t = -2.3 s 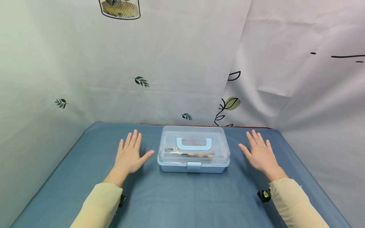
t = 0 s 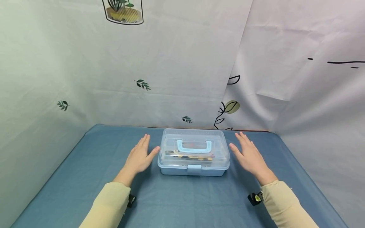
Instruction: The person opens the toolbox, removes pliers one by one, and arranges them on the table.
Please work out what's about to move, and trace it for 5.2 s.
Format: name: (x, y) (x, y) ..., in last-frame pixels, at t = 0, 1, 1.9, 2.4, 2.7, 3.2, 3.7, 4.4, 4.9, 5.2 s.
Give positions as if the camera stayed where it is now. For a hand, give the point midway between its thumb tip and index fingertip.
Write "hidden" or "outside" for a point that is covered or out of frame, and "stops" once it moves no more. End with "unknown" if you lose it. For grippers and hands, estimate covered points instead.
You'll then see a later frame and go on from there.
left hand: (150, 142) (154, 140) (160, 143) stops

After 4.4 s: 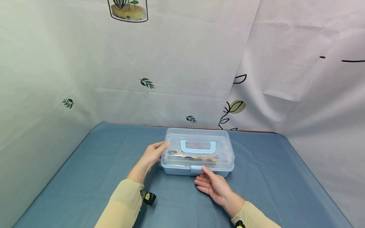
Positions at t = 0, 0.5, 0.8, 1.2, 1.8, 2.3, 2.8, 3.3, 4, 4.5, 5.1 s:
right hand: (199, 172) (200, 172) (200, 173) (199, 173) (201, 174) (199, 171) (200, 181) (201, 183) (202, 181) (212, 160) (229, 148)

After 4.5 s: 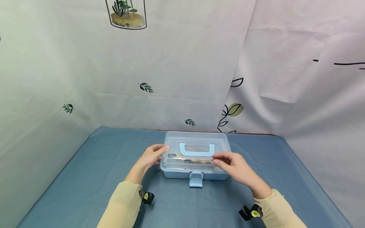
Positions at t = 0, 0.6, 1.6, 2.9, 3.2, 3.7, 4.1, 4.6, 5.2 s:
light blue toolbox with clear lid: (196, 156) (197, 157) (197, 156) (197, 154) (197, 154) (197, 154) (197, 153) (197, 151) (197, 149)
left hand: (163, 147) (163, 147) (166, 157) (163, 145) (164, 147) (160, 153) stops
right hand: (211, 162) (227, 149) (226, 160) (230, 151) (230, 151) (231, 149) (231, 145) (229, 137) (228, 129)

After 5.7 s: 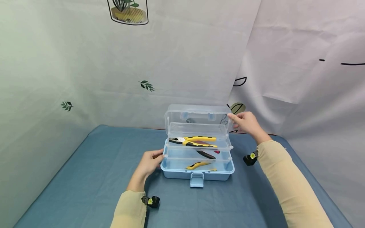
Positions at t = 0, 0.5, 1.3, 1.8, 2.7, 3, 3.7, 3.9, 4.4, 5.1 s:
light blue toolbox with clear lid: (198, 146) (198, 144) (198, 145) (198, 148) (197, 152) (197, 153) (197, 156) stops
left hand: (161, 154) (161, 154) (161, 154) (160, 157) (159, 161) (158, 162) stops
right hand: (229, 120) (229, 113) (228, 112) (225, 122) (226, 129) (225, 131) (224, 134) (224, 135) (224, 137) (228, 129)

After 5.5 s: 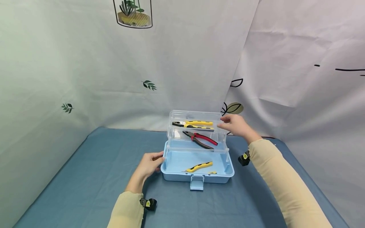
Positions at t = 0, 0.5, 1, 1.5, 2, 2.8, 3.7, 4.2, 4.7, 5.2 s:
right hand: (218, 122) (210, 124) (207, 126) (207, 123) (207, 122) (205, 121) (201, 124) (198, 130) stops

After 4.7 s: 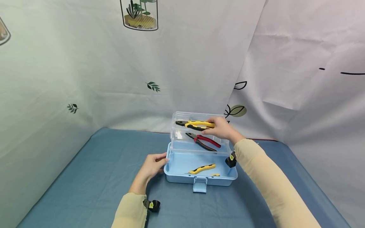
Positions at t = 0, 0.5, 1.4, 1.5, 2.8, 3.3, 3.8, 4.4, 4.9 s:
large yellow and black pliers: (196, 125) (199, 126) (204, 124) (205, 124) (217, 126) (223, 128) (228, 130) (237, 133) (243, 137)
right hand: (201, 129) (204, 130) (210, 128) (211, 128) (224, 131) (228, 135) (235, 137) (244, 141) (249, 144)

